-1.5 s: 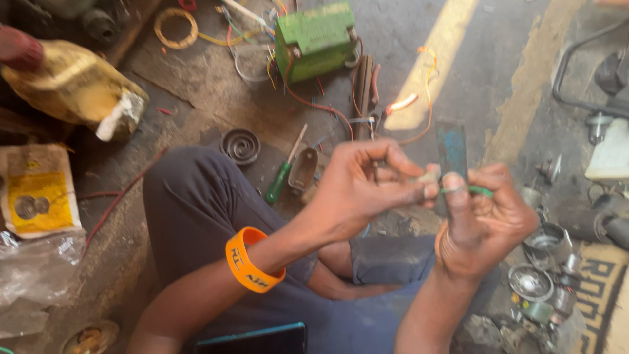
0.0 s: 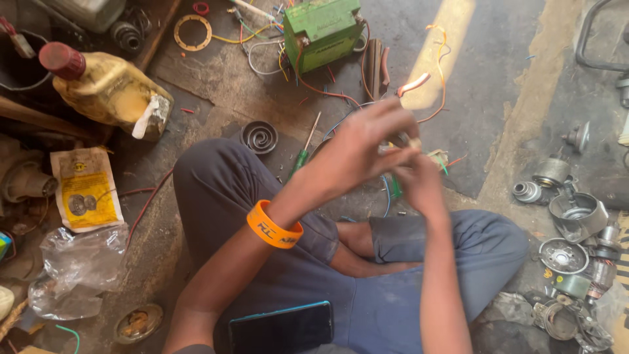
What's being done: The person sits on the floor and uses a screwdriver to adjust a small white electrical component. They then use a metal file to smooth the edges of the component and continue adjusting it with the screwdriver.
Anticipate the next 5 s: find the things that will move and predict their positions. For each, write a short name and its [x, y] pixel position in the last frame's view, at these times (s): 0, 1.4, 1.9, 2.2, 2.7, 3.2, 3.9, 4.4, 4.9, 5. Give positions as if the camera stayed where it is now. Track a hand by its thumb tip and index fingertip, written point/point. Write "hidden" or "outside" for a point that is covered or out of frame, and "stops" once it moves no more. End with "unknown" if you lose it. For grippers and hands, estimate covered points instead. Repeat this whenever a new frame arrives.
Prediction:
small white plastic component with green wire: [414, 145] [401, 176] [378, 173] [367, 167] [372, 178] [357, 162] [351, 157] [354, 160] stops
left hand: [414, 150]/[411, 130] [286, 225]/[247, 190] [375, 186]/[380, 163] [369, 176]/[371, 159] [374, 188]/[377, 171] [361, 169]/[360, 155] [355, 163]/[357, 149] [358, 169]/[357, 150] stops
right hand: [389, 164]/[388, 153] [407, 186]/[412, 170] [385, 179]/[391, 165] [404, 186]/[407, 169] [480, 264]/[519, 259] [397, 256]/[401, 243] [375, 171]/[374, 163] [399, 162]/[386, 152] [370, 176]/[371, 163] [368, 176]/[370, 165]

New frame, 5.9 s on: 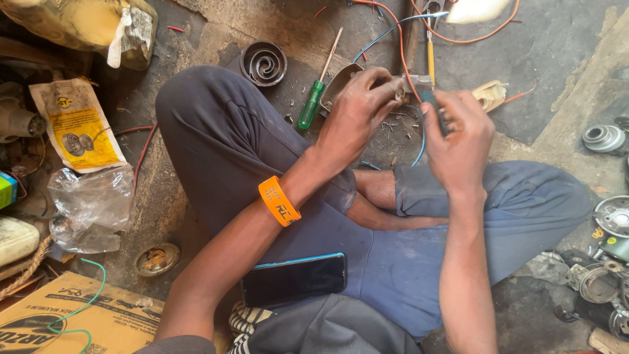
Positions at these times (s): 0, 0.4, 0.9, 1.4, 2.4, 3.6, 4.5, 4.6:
small white plastic component with green wire: [401, 92] [400, 88] [401, 84] [403, 91] [412, 101] [411, 112] [410, 117] [412, 118]
flat blue metal file blade: [434, 109] [423, 117] [412, 126] [403, 132] stops
thin metal rod tool with beige cylindrical handle: hidden hidden hidden [488, 88] [483, 93] [505, 131] [513, 131] [511, 133]
left hand: [396, 104]/[402, 79] [397, 101]/[401, 74] [396, 98]/[403, 71] [399, 105]/[405, 77] [407, 112]/[418, 86] [411, 136]/[416, 103] [410, 128]/[417, 97] [409, 129]/[415, 100]
right hand: [425, 109]/[433, 94] [389, 120]/[392, 103] [387, 123]/[382, 107] [475, 85]/[499, 69] [444, 92]/[461, 89] [522, 124]/[517, 125] [524, 133]/[517, 129] [521, 131]/[514, 127]

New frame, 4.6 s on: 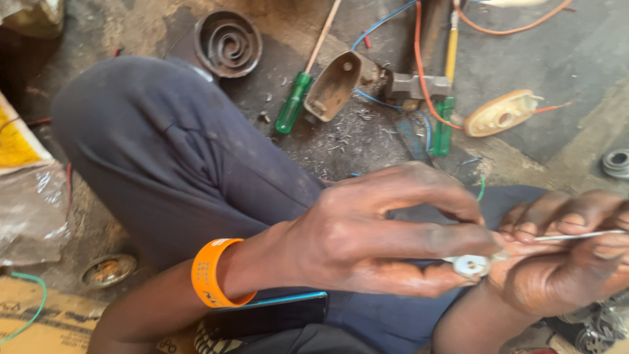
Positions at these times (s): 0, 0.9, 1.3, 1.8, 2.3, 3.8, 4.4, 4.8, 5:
small white plastic component with green wire: [472, 265] [465, 260] [459, 238] [457, 233] [452, 228] hidden hidden hidden hidden
thin metal rod tool with beige cylindrical handle: [590, 235] [568, 225] [564, 231] [564, 239] [568, 232] hidden hidden hidden hidden
left hand: [461, 272]/[485, 240] [458, 280]/[481, 239] [451, 264]/[473, 218] [452, 258]/[472, 215] [448, 247]/[465, 208] unknown
right hand: [609, 242]/[594, 225] [566, 227]/[572, 216] [552, 227]/[565, 221] [547, 231]/[563, 229] [528, 223]/[552, 231] unknown

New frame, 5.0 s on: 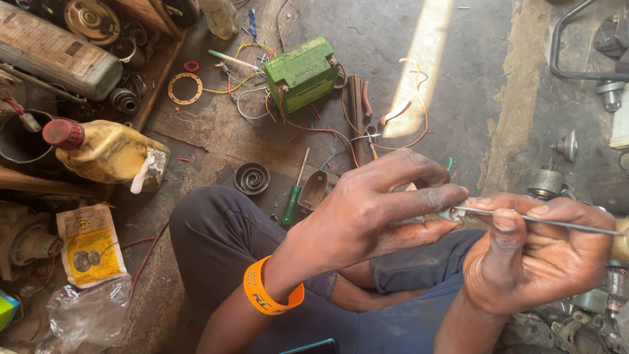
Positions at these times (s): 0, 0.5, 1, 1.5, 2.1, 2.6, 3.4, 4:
thin metal rod tool with beige cylindrical handle: [562, 224] [559, 218] [553, 211] [553, 217] [549, 212] [554, 212] stops
right hand: [517, 201]/[539, 213] [512, 201]/[533, 210] [504, 197]/[528, 207] [502, 199]/[525, 213] [496, 200]/[525, 210] [509, 198]/[529, 209] [499, 202]/[528, 200] [494, 201]/[522, 196]

